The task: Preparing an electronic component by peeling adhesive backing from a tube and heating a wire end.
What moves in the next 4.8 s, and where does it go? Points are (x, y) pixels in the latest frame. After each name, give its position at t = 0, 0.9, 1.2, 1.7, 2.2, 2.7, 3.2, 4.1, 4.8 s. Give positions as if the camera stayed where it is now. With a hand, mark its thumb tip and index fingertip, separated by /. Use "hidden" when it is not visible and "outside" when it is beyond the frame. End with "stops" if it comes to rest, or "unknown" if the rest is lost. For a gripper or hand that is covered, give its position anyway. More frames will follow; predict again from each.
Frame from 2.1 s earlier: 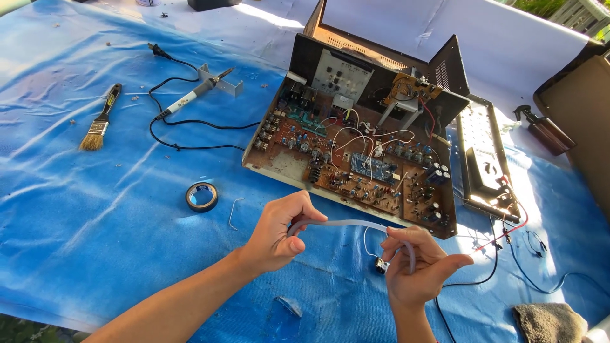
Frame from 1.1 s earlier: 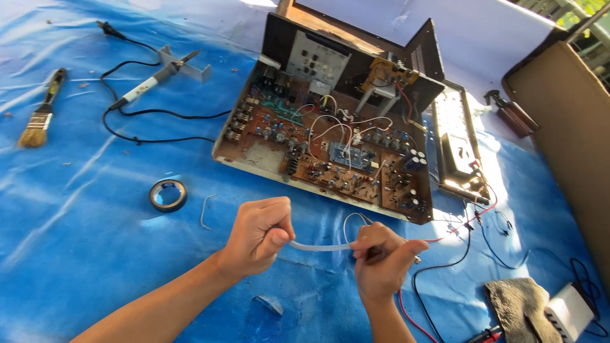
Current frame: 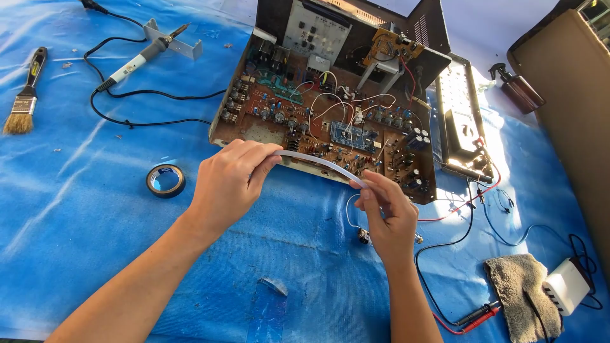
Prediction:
translucent white plastic tube: (313, 159) (298, 166) (323, 163) (327, 162) (302, 188) (314, 147) (186, 214) stops
short white wire: (349, 200) (349, 200) (349, 200) (349, 200) (349, 200) (349, 200) (349, 200) (343, 191) (324, 162)
blue transparent lighter: (368, 237) (368, 237) (368, 237) (368, 237) (368, 237) (368, 237) (368, 237) (368, 237) (346, 201)
left hand: (275, 155)/(279, 151) (282, 161)/(272, 144) (283, 173)/(290, 156) (273, 153)/(276, 154) (250, 149)/(258, 164) (259, 149)/(267, 134) (264, 155)/(286, 137) (309, 199)/(294, 184) (316, 195)/(304, 169)
right hand: (366, 192)/(365, 173) (317, 215)/(316, 212) (370, 186)/(368, 184) (393, 194)/(387, 178) (383, 198)/(372, 194) (368, 196)/(372, 187) (434, 192)/(414, 190) (373, 201)/(373, 207) (333, 219)/(342, 194)

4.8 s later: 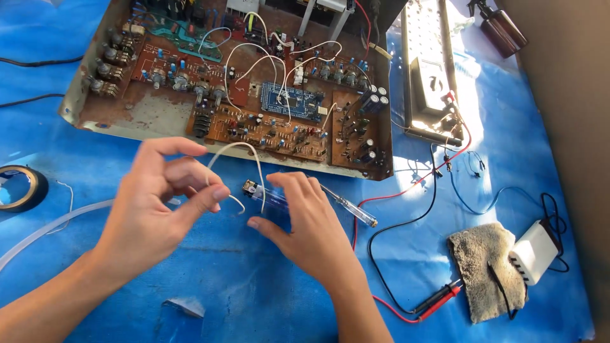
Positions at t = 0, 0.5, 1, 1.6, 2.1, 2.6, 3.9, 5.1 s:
short white wire: (223, 150) (210, 159) (232, 181) (212, 173) (196, 164) (156, 182) (155, 187) (154, 165)
blue transparent lighter: (267, 197) (285, 274) stops
left hand: (224, 193)/(203, 159) (216, 185)/(201, 177) (226, 200)/(243, 187) (224, 197)/(226, 190) (213, 183)/(222, 171) (221, 202)/(233, 189) (222, 206)/(235, 193) (221, 202)/(218, 204)
right hand: (256, 219)/(269, 184) (252, 203)/(254, 180) (247, 184)/(246, 182) (246, 191)/(248, 185) (253, 193)/(245, 182) (238, 203)/(228, 190) (241, 202)/(237, 201) (241, 208)/(233, 208)

